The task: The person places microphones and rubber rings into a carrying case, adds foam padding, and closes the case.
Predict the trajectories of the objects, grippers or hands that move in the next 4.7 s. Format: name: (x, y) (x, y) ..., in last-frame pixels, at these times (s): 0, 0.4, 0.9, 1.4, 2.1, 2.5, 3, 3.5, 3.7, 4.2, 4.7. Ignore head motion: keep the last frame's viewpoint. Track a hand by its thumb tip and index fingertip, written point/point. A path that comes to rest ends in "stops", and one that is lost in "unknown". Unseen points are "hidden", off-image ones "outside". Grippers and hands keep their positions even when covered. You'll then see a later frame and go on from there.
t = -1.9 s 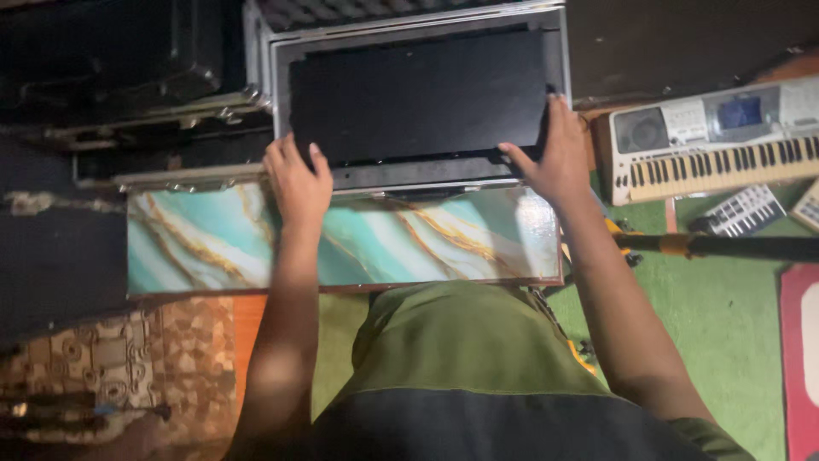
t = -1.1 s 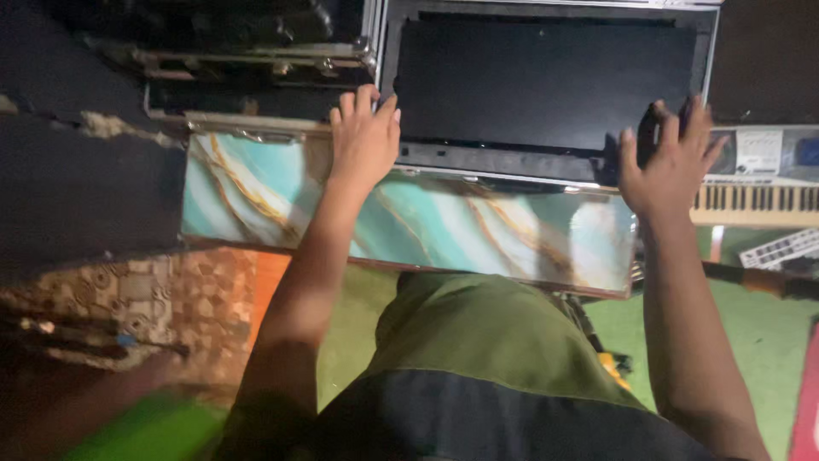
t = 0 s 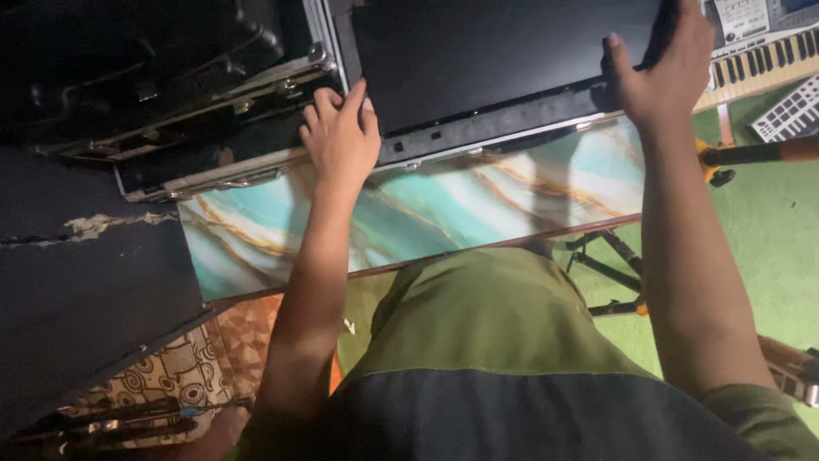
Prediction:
black Shure carrying case with aluminium trim: (512, 58) (512, 58) (512, 58) (512, 58) (512, 58) (512, 58) (512, 58) (512, 58) outside outside outside
left hand: (372, 104)/(361, 78) (358, 136)/(324, 102) (345, 146)/(320, 109) (345, 137)/(320, 100) (355, 87)/(320, 43) (357, 100)/(321, 56) outside outside outside outside outside
right hand: (615, 50)/outside (596, 77)/(630, 30) (609, 90)/(619, 62) (614, 93)/(625, 61) (608, 94)/(647, 57) (595, 96)/(657, 48) outside outside outside outside outside

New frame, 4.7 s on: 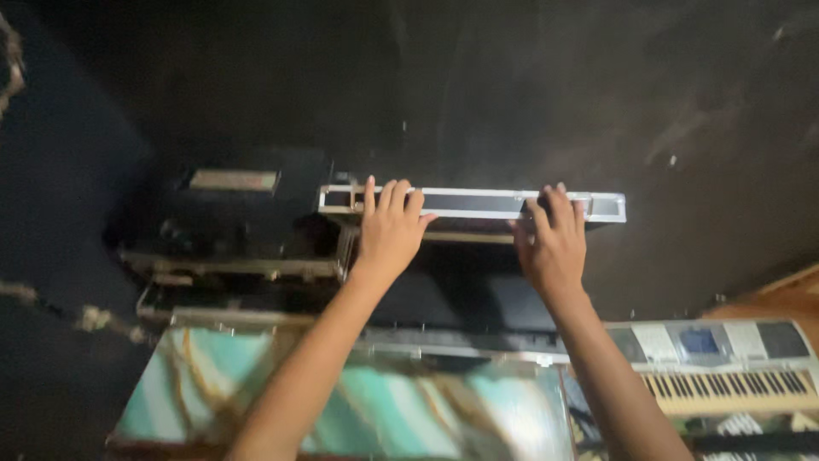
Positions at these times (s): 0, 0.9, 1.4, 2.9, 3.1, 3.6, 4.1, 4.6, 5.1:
black Shure carrying case with aluminium trim: (463, 269) (464, 272) (462, 266) (420, 268) (417, 269) (443, 280) (505, 314) (507, 302) (507, 291)
left hand: (436, 216)/(418, 192) (444, 343)/(436, 282) (448, 337)/(432, 278) (515, 324)/(514, 265) (513, 324)/(511, 266) (488, 327)/(485, 288) (398, 374)/(396, 337) (402, 388)/(399, 342) (405, 404)/(400, 338)
right hand: (512, 225)/(530, 199) (508, 341)/(534, 305) (531, 337)/(548, 297) (531, 325)/(552, 290) (530, 326)/(551, 290) (510, 343)/(524, 309) (435, 378)/(448, 342) (410, 382)/(445, 336) (418, 393)/(448, 328)

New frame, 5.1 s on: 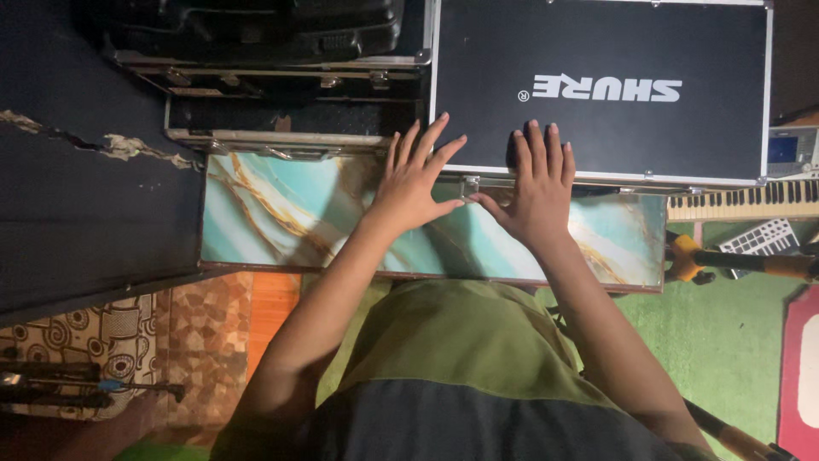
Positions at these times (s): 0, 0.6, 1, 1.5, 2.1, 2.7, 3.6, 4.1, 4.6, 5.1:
black Shure carrying case with aluminium trim: (599, 92) (598, 88) (593, 95) (592, 97) (614, 76) (632, 13) outside outside stops
left hand: (459, 206)/(464, 138) (453, 188)/(451, 138) (456, 188)/(443, 137) (450, 150)/(426, 117) (494, 153)/(453, 106) (510, 94)/(499, 43) (522, 75)/(510, 22) (564, 26)/outside (620, 64)/outside (567, 52)/outside
right hand: (474, 198)/(522, 133) (472, 188)/(511, 134) (481, 190)/(509, 137) (686, 156)/(726, 125) (704, 171)/(771, 117) (720, 111)/(768, 66) (737, 91)/(791, 37) (783, 45)/outside outside outside

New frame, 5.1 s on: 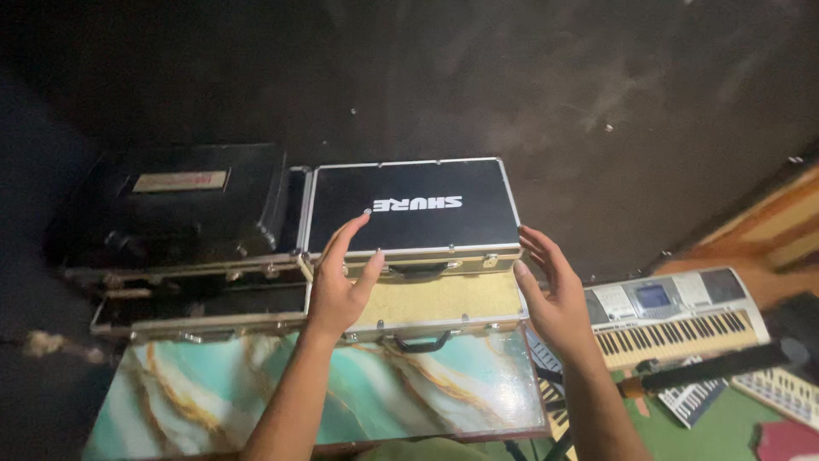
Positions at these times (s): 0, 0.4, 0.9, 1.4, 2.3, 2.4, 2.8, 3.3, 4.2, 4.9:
left hand: (379, 258)/(365, 219) (386, 264)/(367, 225) (435, 290)/(444, 253) (566, 439)/(596, 394) outside outside outside outside outside outside
right hand: (515, 267)/(523, 231) (528, 278)/(546, 240) (588, 420)/(641, 389) outside unknown

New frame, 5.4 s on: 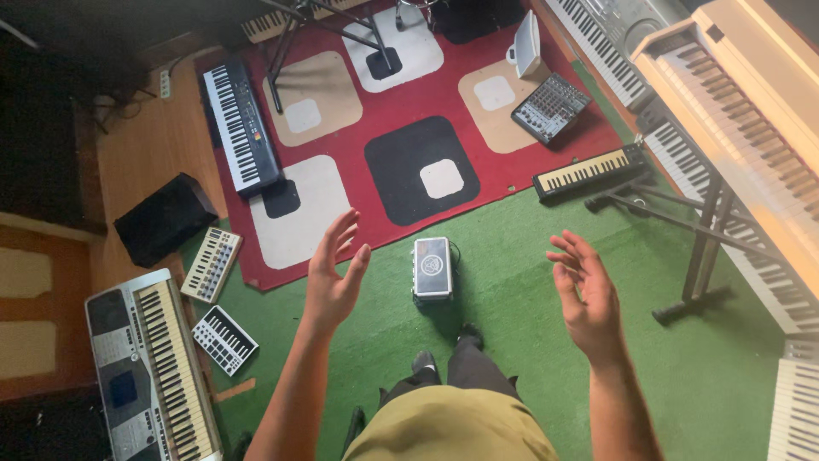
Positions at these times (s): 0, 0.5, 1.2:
left hand: (369, 248)/(352, 211) (386, 201)/(368, 174) (395, 177)/(387, 169)
right hand: (558, 267)/(565, 232) (535, 194)/(542, 165) (483, 171)/(488, 162)

